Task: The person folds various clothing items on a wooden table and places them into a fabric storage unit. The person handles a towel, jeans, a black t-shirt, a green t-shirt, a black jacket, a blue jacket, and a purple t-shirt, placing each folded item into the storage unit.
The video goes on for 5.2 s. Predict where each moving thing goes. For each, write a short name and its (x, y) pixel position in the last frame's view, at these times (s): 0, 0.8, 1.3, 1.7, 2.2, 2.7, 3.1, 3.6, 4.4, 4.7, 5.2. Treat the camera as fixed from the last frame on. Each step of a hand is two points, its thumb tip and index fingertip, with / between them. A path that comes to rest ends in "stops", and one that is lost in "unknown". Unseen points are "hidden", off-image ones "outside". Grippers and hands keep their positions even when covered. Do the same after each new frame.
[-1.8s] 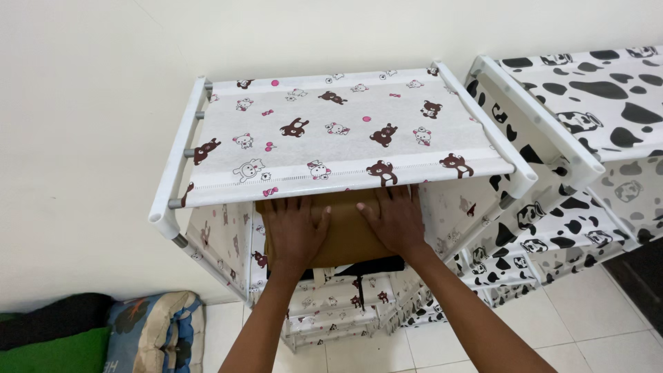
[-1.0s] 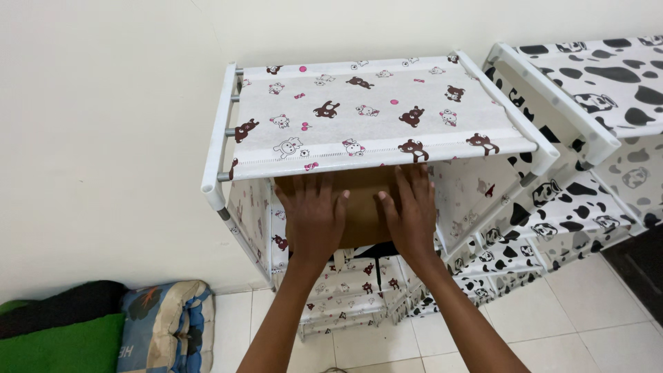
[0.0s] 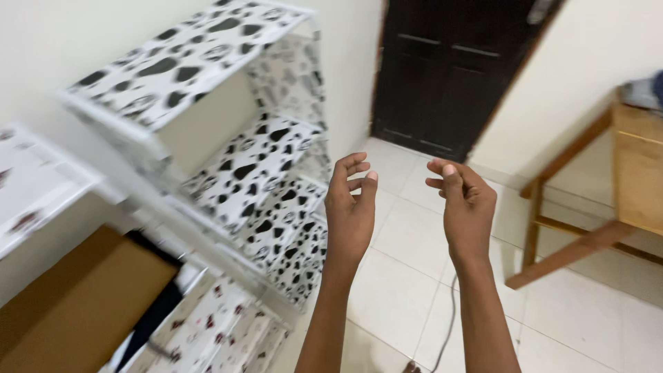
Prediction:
left hand: (371, 174)/(365, 158) outside outside outside outside outside outside outside outside outside outside
right hand: (449, 167)/(434, 165) outside outside outside outside outside outside outside outside outside outside

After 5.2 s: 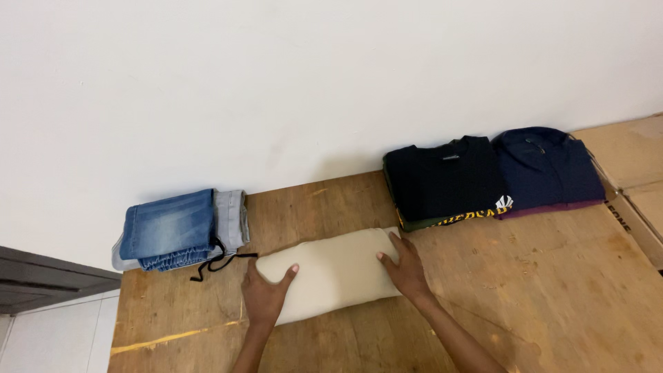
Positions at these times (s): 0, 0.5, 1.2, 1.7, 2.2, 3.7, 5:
folded beige garment: (331, 274) (335, 298) (287, 303) outside outside hidden hidden
left hand: (297, 268)/(254, 259) (285, 290)/(271, 287) (219, 321)/(190, 307) outside outside unknown
right hand: (379, 253)/(392, 231) (376, 276)/(403, 266) (333, 265)/(343, 248) (163, 302)/(187, 267) outside unknown

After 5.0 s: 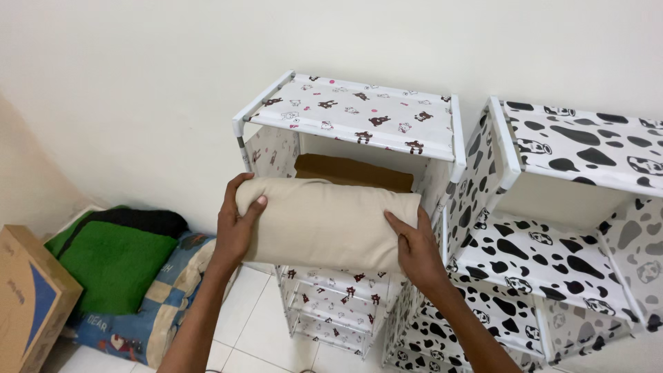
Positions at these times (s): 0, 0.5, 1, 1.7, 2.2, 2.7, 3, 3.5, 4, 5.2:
folded beige garment: (327, 225) (325, 181) (337, 177) (344, 185) (334, 186) (339, 186) (338, 185) (334, 179) (336, 179) (317, 171)
left hand: (265, 197)/(254, 174) (290, 147)/(280, 132) (304, 143)/(306, 137) (339, 155)/(337, 151) (335, 164)/(329, 149) (339, 168)/(338, 159) (342, 168)/(339, 159) (327, 165)/(326, 151) (330, 165)/(329, 154) (406, 202)/(424, 208)
right hand: (400, 232)/(385, 211) (377, 177)/(389, 169) (392, 180)/(401, 163) (372, 165)/(383, 154) (347, 171)/(368, 155) (357, 178)/(372, 172) (353, 183)/(372, 164) (356, 182)/(381, 165) (360, 181)/(381, 164) (483, 229)/(486, 231)

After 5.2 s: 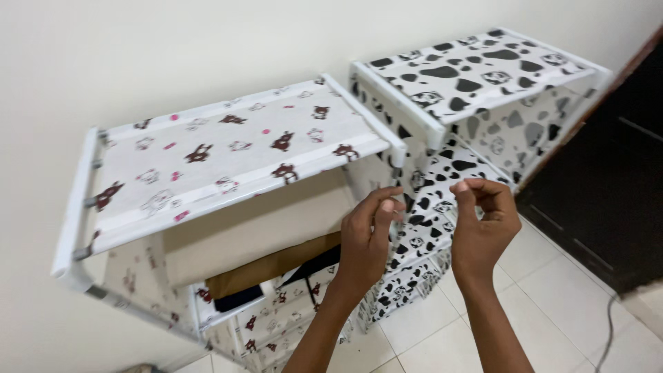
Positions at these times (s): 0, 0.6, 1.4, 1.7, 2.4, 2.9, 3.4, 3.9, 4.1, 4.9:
left hand: (388, 202)/(399, 196) outside outside outside outside outside outside outside outside outside
right hand: (462, 184)/(465, 185) outside outside outside unknown

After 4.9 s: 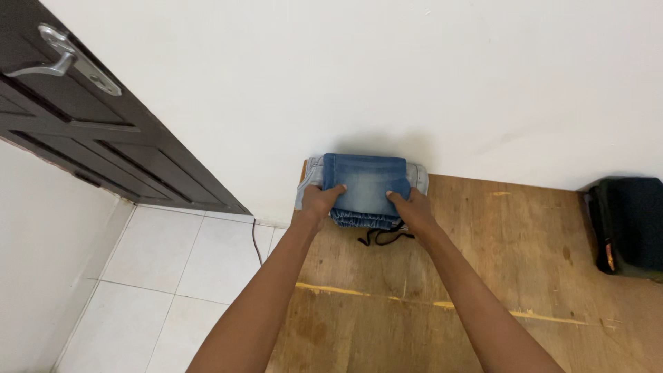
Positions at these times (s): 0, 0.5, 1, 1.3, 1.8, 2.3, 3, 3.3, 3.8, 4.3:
folded blue denim shorts: (365, 188) (344, 212) (169, 316) outside outside hidden outside outside outside outside
left hand: (344, 185)/(336, 188) (314, 211)/(305, 205) (109, 334)/(79, 292) outside unknown
right hand: (388, 190)/(395, 194) (369, 211)/(383, 199) (192, 306)/(242, 228) outside/(16, 358) outside unknown

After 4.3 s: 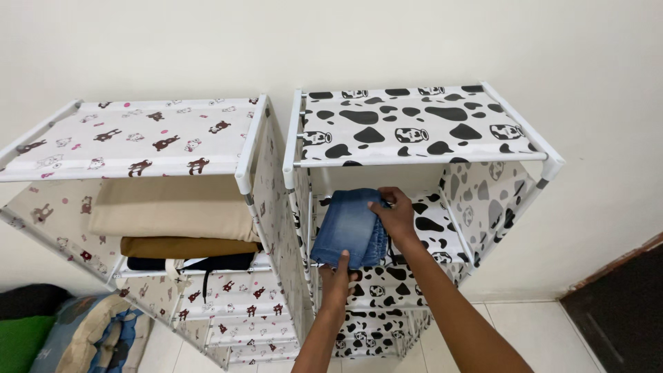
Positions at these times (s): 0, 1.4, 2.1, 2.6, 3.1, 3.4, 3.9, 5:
folded blue denim shorts: (350, 228) (334, 215) (331, 220) (334, 217) (336, 220) (336, 220) (336, 220) hidden
left hand: (348, 253)/(338, 257) (341, 254)/(335, 225) (337, 244)/(328, 226) (340, 243)/(331, 223) (367, 241)/(356, 217) (395, 259)/(376, 231) (540, 326)/(516, 279) unknown
right hand: (368, 204)/(378, 190) (331, 224)/(325, 202) (334, 215)/(343, 194) (342, 224)/(352, 202) (403, 228)/(406, 211) (438, 256)/(449, 234) outside unknown

